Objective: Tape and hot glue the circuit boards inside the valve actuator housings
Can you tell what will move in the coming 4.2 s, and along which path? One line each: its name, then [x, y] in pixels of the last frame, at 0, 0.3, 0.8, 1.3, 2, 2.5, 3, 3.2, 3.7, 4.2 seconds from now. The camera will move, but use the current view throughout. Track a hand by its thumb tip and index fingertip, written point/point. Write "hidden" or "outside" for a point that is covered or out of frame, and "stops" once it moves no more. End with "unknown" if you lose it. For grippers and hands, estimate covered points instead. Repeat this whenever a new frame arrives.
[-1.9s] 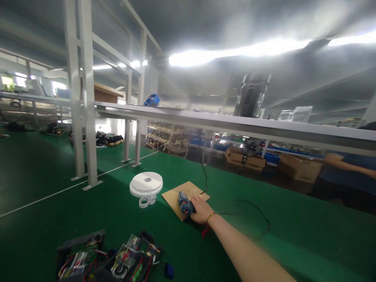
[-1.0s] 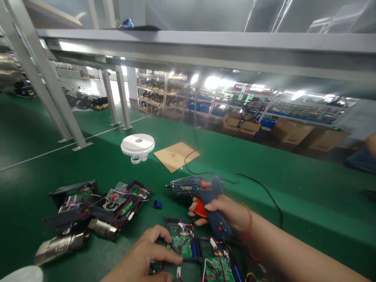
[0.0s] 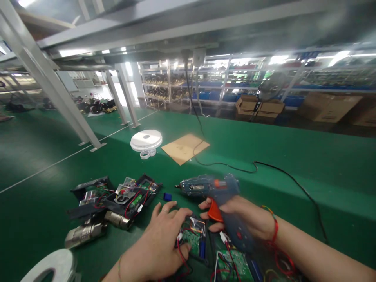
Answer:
blue hot glue gun with orange trigger: [216, 193] [218, 193] [220, 191] [230, 205] [215, 210] [215, 211] [216, 211] stops
left hand: [183, 251]/[193, 217] [176, 247]/[198, 224] [180, 264]/[190, 235] [185, 270]/[185, 248] stops
right hand: [220, 209]/[208, 202] [220, 208]/[208, 201] [223, 207]/[210, 202] [236, 220]/[231, 225] [219, 231]/[222, 232] [220, 230]/[223, 231] [221, 231]/[222, 230] [222, 232]/[222, 230] [222, 233]/[225, 230] [223, 233]/[226, 231]

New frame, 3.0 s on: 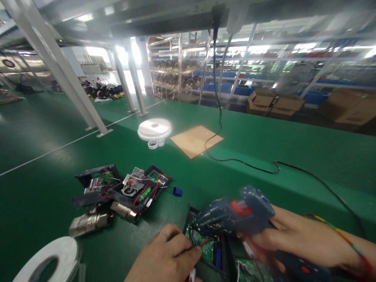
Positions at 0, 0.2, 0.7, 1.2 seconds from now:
right hand: [252, 245]/[248, 240] [252, 245]/[247, 239] [253, 247]/[252, 240] [255, 247]/[255, 243]

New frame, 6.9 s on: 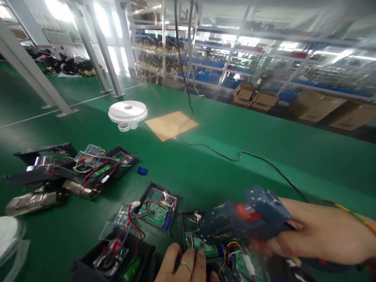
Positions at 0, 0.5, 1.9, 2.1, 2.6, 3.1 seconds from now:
blue hot glue gun with orange trigger: [250, 221] [337, 238] [329, 251] [323, 248] [316, 245] [316, 247]
right hand: [279, 249]/[263, 245] outside outside/[338, 280] outside/[338, 278] outside outside

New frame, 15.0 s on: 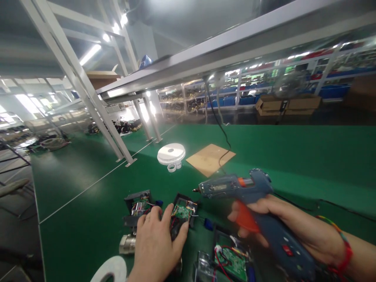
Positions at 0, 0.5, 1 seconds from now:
blue hot glue gun with orange trigger: hidden [232, 189] [240, 192]
black actuator housing with metal valve: [178, 222] [184, 237] [186, 235]
left hand: [181, 222]/[173, 207] [177, 261]/[170, 230] [189, 253]/[190, 256]

